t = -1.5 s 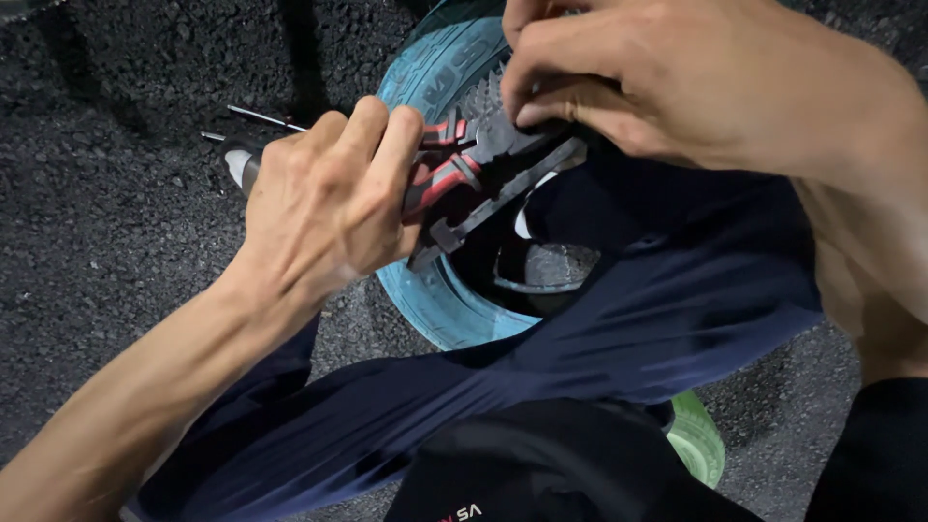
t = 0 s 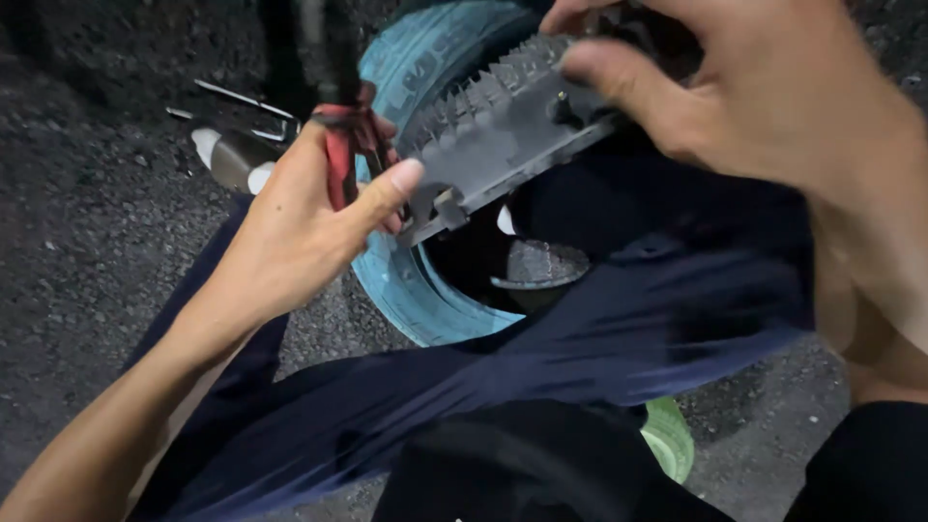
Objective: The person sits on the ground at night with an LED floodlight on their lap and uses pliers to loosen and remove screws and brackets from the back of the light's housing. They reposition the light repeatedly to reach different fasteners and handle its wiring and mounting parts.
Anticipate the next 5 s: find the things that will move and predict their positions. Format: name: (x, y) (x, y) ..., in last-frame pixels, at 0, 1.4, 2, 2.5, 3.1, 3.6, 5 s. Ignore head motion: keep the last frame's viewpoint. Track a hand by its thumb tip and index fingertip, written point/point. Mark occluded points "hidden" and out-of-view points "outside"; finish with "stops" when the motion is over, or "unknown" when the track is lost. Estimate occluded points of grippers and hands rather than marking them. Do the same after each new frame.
red-handled pliers: (342, 113) (362, 118) (385, 158) (399, 180) (302, 154) (409, 84) (300, 104)
gray finned LED floodlight: (536, 123) (551, 121) (555, 105) (576, 112) (546, 94) (614, 105) (466, 196)
left hand: (419, 181)/(389, 127) (460, 229)/(400, 112) (459, 240)/(394, 122) (455, 257)/(410, 132) (328, 208)/(346, 180) (334, 147)/outside (361, 104)/(340, 82)
right hand: (576, 69)/(576, 34) (597, 113)/(582, 77) (590, 163)/(592, 150) (589, 179)/(605, 193) (615, 116)/(616, 93) (640, 180)/(682, 147) (484, 289)/(520, 258)

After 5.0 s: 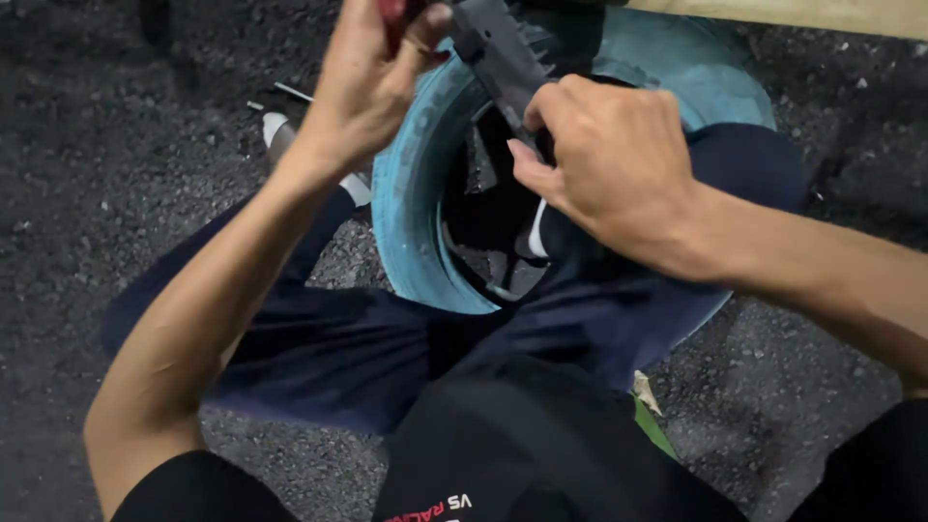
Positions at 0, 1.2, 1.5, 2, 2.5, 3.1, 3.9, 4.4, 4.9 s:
red-handled pliers: (399, 12) (329, 172) (343, 196) (361, 201) (365, 214) (355, 220) (340, 224) (322, 235) (321, 236)
gray finned LED floodlight: (508, 65) (411, 162) (405, 165) (391, 170) (390, 177) (379, 178) (365, 171) (357, 176) (351, 175)
left hand: (439, 18)/(428, 2) (286, 211)/(291, 131) (302, 231)/(296, 144) (318, 226)/(309, 144) (340, 228)/(306, 163) (330, 207)/(308, 209) (323, 249)/(312, 229) (305, 262)/(297, 254) (312, 267)/(298, 257)
right hand: (511, 154)/(540, 127) (428, 186)/(431, 142) (413, 243)/(449, 148) (401, 252)/(434, 161) (403, 259)/(430, 177) (397, 262)/(425, 173) (380, 265)/(420, 176) (380, 272)/(376, 207) (380, 272)/(370, 211)

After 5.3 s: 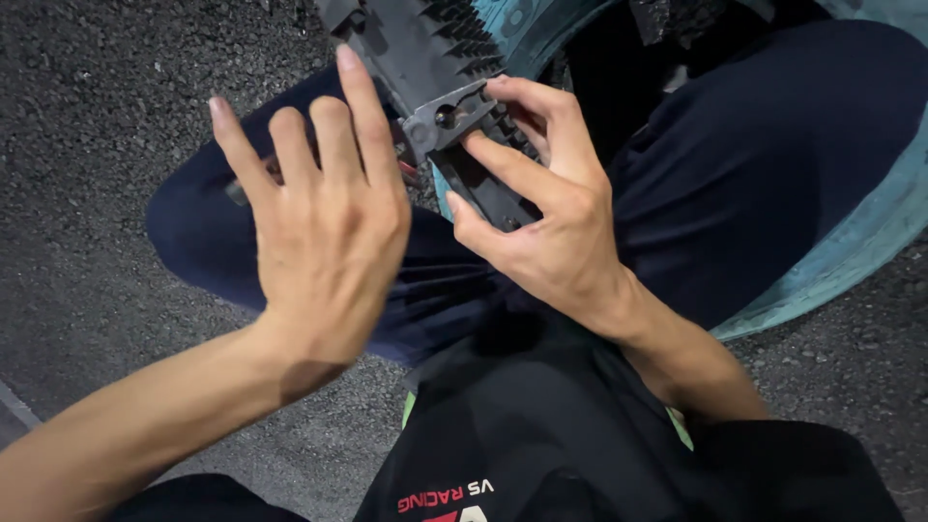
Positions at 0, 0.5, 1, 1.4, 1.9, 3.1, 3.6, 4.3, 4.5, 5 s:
red-handled pliers: (409, 138) (411, 138) (390, 152) (383, 151) (380, 152) (411, 150) (385, 165) (386, 162) (381, 164) (368, 156)
gray finned LED floodlight: (442, 84) (444, 75) (428, 73) (424, 71) (426, 65) (438, 94) (421, 99) (414, 97) stops
left hand: (349, 169)/(325, 68) (381, 148)/(348, 47) (364, 189)/(331, 50) (367, 188)/(331, 57) (390, 196)/(329, 54) (379, 116)/(367, 35) (362, 164)/(348, 65) (362, 191)/(359, 64) (362, 189)/(357, 62) (373, 190)/(340, 12)
right hand: (454, 203)/(463, 139) (459, 198)/(479, 127) (443, 207)/(447, 127) (442, 208)/(443, 124) (439, 209)/(440, 127) (478, 210)/(516, 147) (461, 224)/(454, 156) (456, 218)/(442, 145) (452, 217)/(436, 143) (453, 218)/(434, 144)

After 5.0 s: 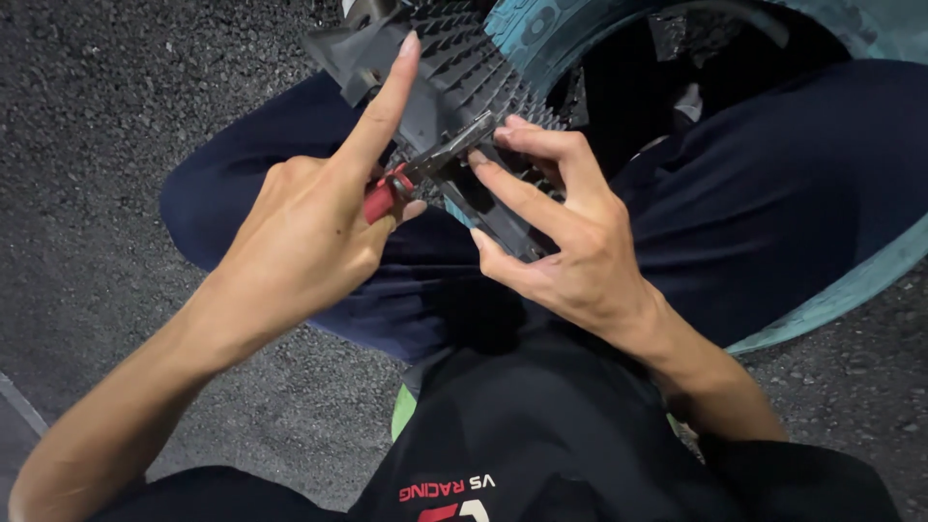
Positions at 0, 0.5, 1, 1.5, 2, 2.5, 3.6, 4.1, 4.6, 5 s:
red-handled pliers: (409, 174) (405, 168) (413, 168) (408, 158) (427, 161) (457, 183) (418, 201) (398, 203) (394, 207) (404, 201)
gray finned LED floodlight: (457, 113) (449, 113) (456, 122) (454, 124) (474, 119) (480, 124) (448, 140) (433, 148) (428, 154) (441, 144)
left hand: (408, 205)/(399, 37) (405, 219)/(373, 29) (397, 202)/(363, 26) (411, 204)/(390, 31) (420, 206)/(392, 31) (426, 221)/(410, 102) (366, 218)/(365, 148) (365, 208)/(332, 153) (357, 226)/(334, 163) (375, 222)/(363, 198)
right hand: (483, 236)/(474, 166) (479, 232)/(481, 159) (483, 228)/(491, 157) (478, 228)/(489, 157) (488, 219)/(507, 150) (515, 175)/(524, 147) (471, 191)/(479, 169) (449, 209)/(462, 183) (445, 202)/(455, 175) (455, 199)/(461, 183)

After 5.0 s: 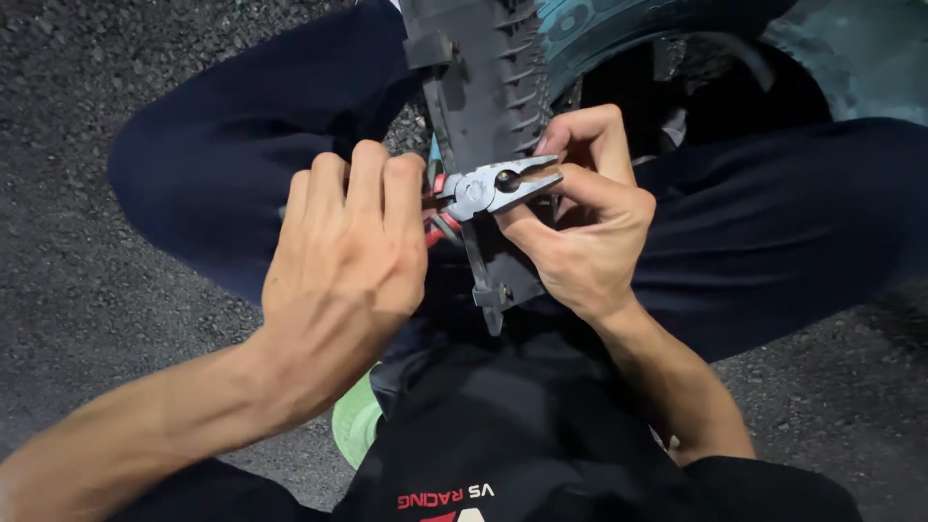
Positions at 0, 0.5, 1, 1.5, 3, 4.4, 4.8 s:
red-handled pliers: (447, 199) (449, 212) (451, 191) (458, 183) (360, 185) (551, 11) (544, 14)
gray finned LED floodlight: (493, 138) (491, 134) (506, 137) (508, 133) (547, 141) (613, 129) (612, 128)
left hand: (408, 217)/(400, 188) (428, 243)/(408, 213) (422, 205)/(416, 106) (425, 181)/(435, 97) (302, 198)/(315, 75) (604, 71)/(576, 10) (606, 76)/outside
right hand: (496, 202)/(510, 187) (491, 205)/(505, 182) (499, 202)/(522, 181) (508, 198)/(523, 190) (547, 166)/(555, 153) (657, 118)/(661, 118) (650, 122)/(661, 119)

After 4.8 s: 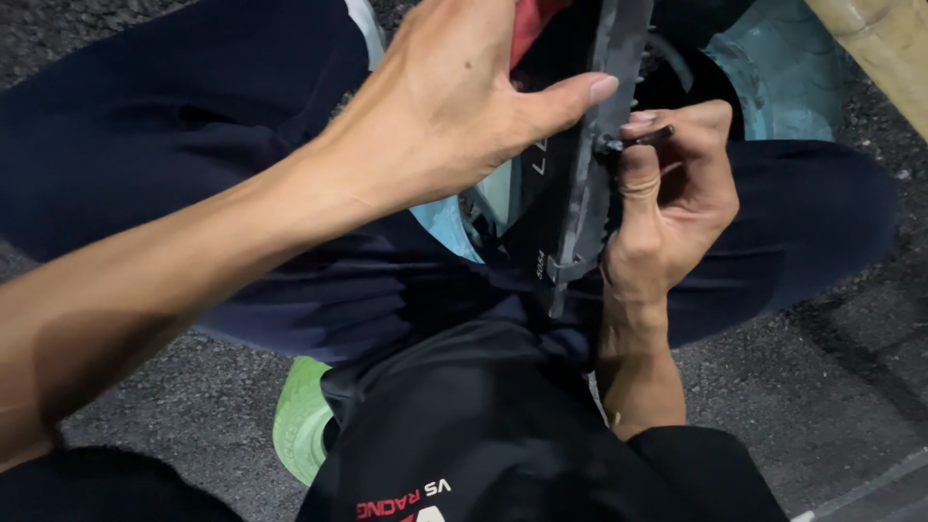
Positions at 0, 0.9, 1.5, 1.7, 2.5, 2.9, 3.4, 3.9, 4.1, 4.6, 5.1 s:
red-handled pliers: (529, 22) (722, 210) (748, 208) (738, 203) (401, 51) outside outside outside outside (500, 17) (477, 46)
gray finned LED floodlight: (592, 142) (696, 269) (720, 277) (712, 281) (573, 9) (596, 64) (579, 65) (567, 77) (556, 76) (550, 86) (536, 81)
left hand: (592, 91)/(566, 8) (751, 233)/(733, 180) (772, 245)/(747, 180) (767, 245)/(733, 181) (412, 110)/(403, 34) outside outside outside outside (392, 24)/outside (418, 76)/outside
right hand: (627, 137)/(634, 134) (748, 378)/(766, 359) (715, 340)/(772, 296) (667, 348)/(748, 300) (560, 129)/outside (603, 91)/(643, 2) (586, 71)/(623, 11) (573, 42)/(587, 21) (566, 49)/(575, 20) (566, 52)/(578, 30) (545, 55)/(556, 27)

